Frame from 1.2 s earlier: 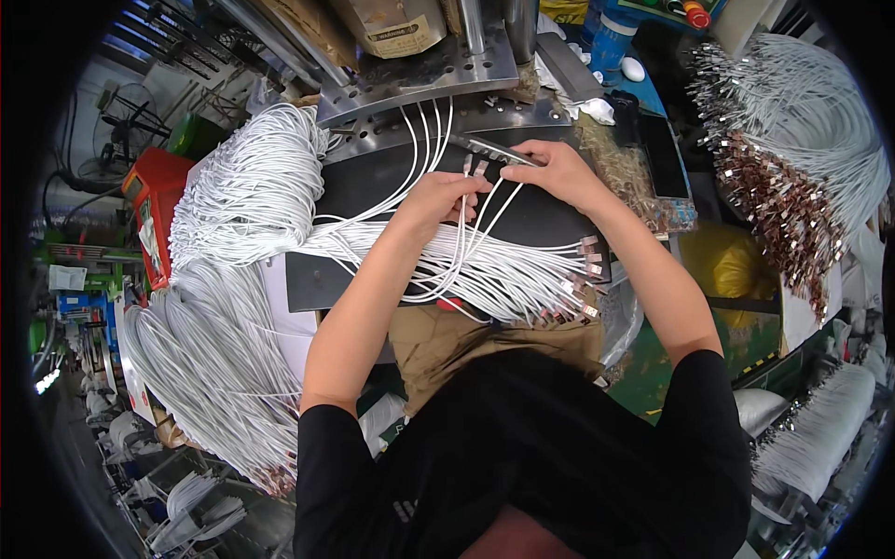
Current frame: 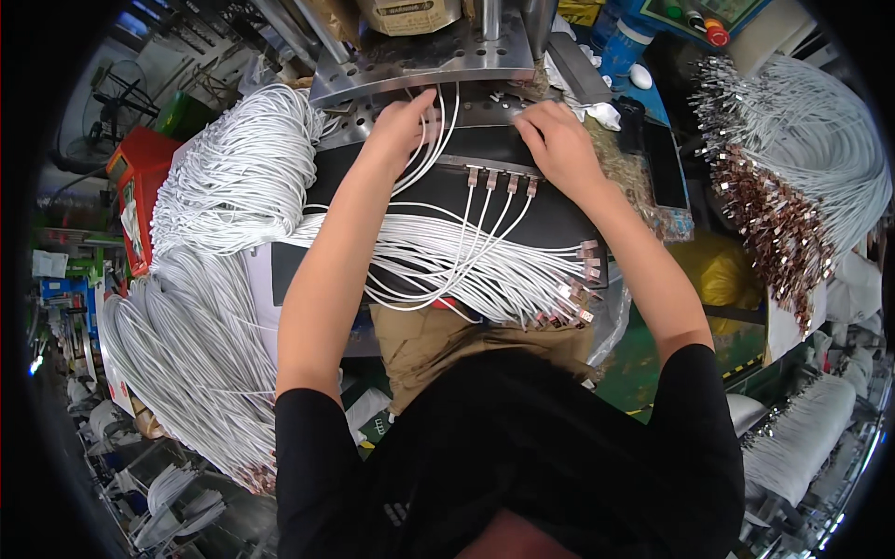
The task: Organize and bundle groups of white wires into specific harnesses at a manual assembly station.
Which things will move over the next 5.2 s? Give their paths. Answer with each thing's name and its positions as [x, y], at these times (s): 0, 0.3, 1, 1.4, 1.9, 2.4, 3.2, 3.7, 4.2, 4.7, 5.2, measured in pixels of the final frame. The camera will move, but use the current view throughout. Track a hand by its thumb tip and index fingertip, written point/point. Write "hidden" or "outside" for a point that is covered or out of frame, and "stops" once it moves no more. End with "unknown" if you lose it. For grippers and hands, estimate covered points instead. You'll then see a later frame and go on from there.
metal jig bar: [487, 166] [487, 166] [487, 166] [487, 166] [443, 100] hidden hidden hidden hidden hidden hidden
set of four white cables: [484, 228] [484, 228] [484, 228] [484, 228] [443, 165] [423, 152] [432, 134] stops
set of four white cables: [432, 140] [420, 127] [308, 86] hidden hidden hidden hidden hidden hidden hidden hidden
left hand: [430, 91]/[430, 105] [432, 106]/[443, 122] [246, 130]/[266, 130] [421, 241]/[420, 228] [473, 212]/[455, 217] [451, 90]/[446, 96] [421, 73]/[410, 49] [404, 246]/[416, 265] [351, 308]/[360, 313] [338, 310]/[349, 312] [454, 311]/[454, 291]
right hand: [524, 125]/[525, 117] [502, 75]/[497, 63] [461, 31]/[470, 26] [504, 109]/[505, 88] [501, 100]/[499, 89] [458, 32]/[457, 28] [437, 76]/[451, 48] [644, 158]/[634, 145] [571, 308]/[570, 290] [558, 305]/[555, 294] [618, 240]/[607, 251]

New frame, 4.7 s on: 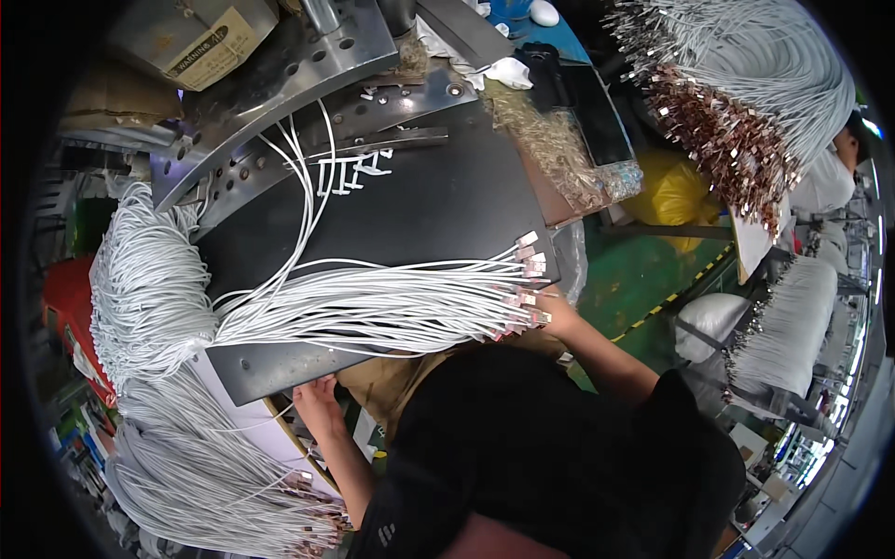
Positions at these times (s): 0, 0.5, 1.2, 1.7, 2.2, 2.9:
white plastic molding runner: [352, 170] [352, 170] [615, 245] hidden hidden hidden
bunch of white cables with copper-colored plugs: hidden hidden [377, 236] [383, 272] [325, 215] [352, 221]
left hand: [296, 371]/[307, 367] [404, 356]/[395, 339] [281, 276]/[266, 263] [380, 279]/[357, 274] [275, 262]/[280, 259] [329, 265]/[314, 276]
right hand: [511, 294]/[505, 280] [560, 228]/[550, 242] [617, 244]/[605, 244] [417, 294]/[397, 232] [419, 213]/[409, 194] [425, 221]/[409, 196]

